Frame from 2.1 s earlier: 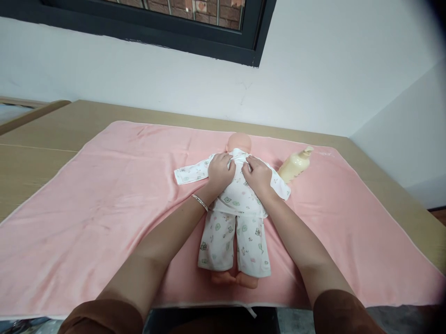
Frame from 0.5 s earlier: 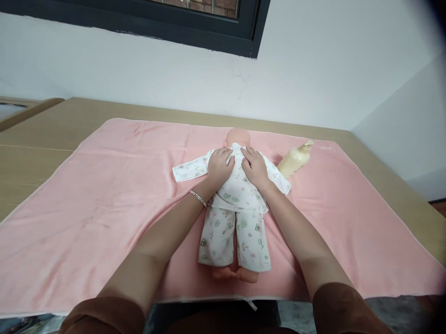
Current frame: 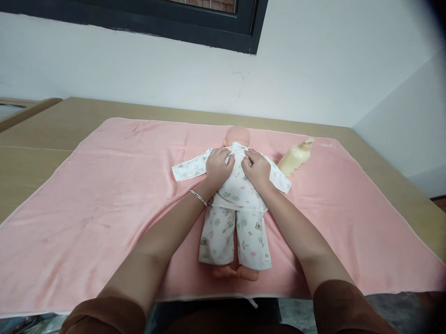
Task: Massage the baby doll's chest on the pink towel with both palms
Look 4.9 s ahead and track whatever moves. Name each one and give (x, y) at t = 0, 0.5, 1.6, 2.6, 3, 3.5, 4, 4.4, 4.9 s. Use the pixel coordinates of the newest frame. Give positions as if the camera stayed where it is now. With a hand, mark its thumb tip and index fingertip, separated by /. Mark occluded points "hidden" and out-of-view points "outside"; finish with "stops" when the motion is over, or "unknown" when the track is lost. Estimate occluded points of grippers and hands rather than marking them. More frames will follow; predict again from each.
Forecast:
left hand: (231, 155)/(232, 153) (230, 154)/(231, 149) (233, 155)/(232, 148) (233, 155)/(233, 149) (231, 156)/(234, 151) (226, 153)/(231, 148) (226, 152)/(230, 148) (227, 153)/(232, 148) (191, 179)/(195, 161)
right hand: (247, 158)/(243, 152) (245, 157)/(241, 147) (244, 156)/(242, 147) (243, 156)/(241, 147) (247, 157)/(241, 150) (240, 159)/(237, 146) (234, 164)/(233, 148) (233, 163)/(232, 148) (234, 164)/(231, 152)

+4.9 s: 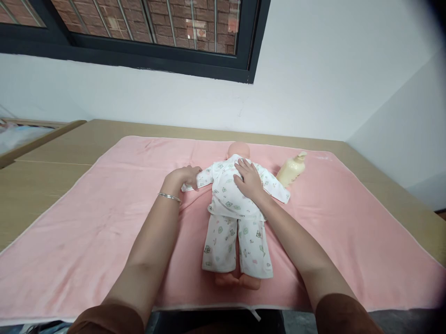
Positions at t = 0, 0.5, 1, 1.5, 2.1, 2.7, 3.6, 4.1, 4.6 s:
left hand: (196, 190)/(200, 173) (195, 183)/(195, 177) (195, 177)/(191, 178) (197, 176)/(195, 178) (194, 176)/(197, 170) (273, 157)/(278, 160) (267, 163)/(281, 166) (247, 154)/(264, 153) unknown
right hand: (235, 175)/(233, 165) (236, 175)/(233, 165) (236, 175)/(233, 165) (236, 175)/(233, 164) (246, 184)/(242, 173) (319, 168)/(317, 151) (298, 162)/(292, 153) (286, 153)/(284, 138) (216, 200)/(221, 157)

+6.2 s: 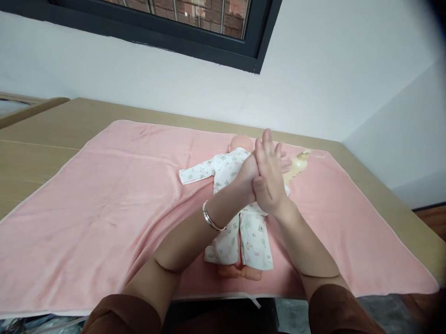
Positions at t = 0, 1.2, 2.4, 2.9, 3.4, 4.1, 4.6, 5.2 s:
left hand: (251, 135)/(280, 137) (231, 153)/(236, 155) (232, 155)/(237, 155) (232, 156)/(237, 154) (236, 163)/(241, 157) (239, 163)/(238, 154) stops
right hand: (255, 182)/(260, 138) (239, 169)/(233, 163) (237, 173)/(230, 163) (242, 164)/(249, 155) (248, 164)/(246, 158) stops

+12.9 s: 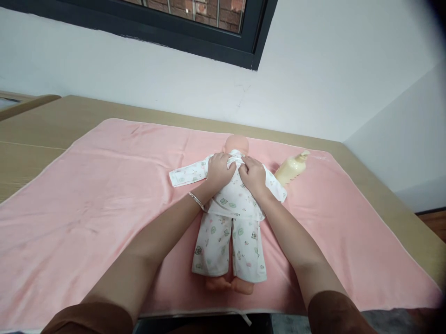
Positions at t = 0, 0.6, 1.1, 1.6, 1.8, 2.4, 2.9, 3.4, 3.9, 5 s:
left hand: (232, 163)/(232, 158) (233, 162)/(236, 158) (231, 162)/(231, 161) (231, 162)/(232, 156) (231, 161)/(232, 155) (228, 157)/(229, 150) (227, 157)/(229, 150) (229, 158)/(229, 152) (253, 182)/(249, 165) (273, 156)/(285, 161)
right hand: (244, 165)/(239, 158) (243, 165)/(239, 158) (244, 165)/(242, 160) (243, 165)/(240, 156) (243, 164)/(242, 154) (236, 166)/(235, 154) (235, 166)/(232, 156) (240, 165)/(235, 156) (318, 166)/(317, 143) (296, 160)/(289, 158)

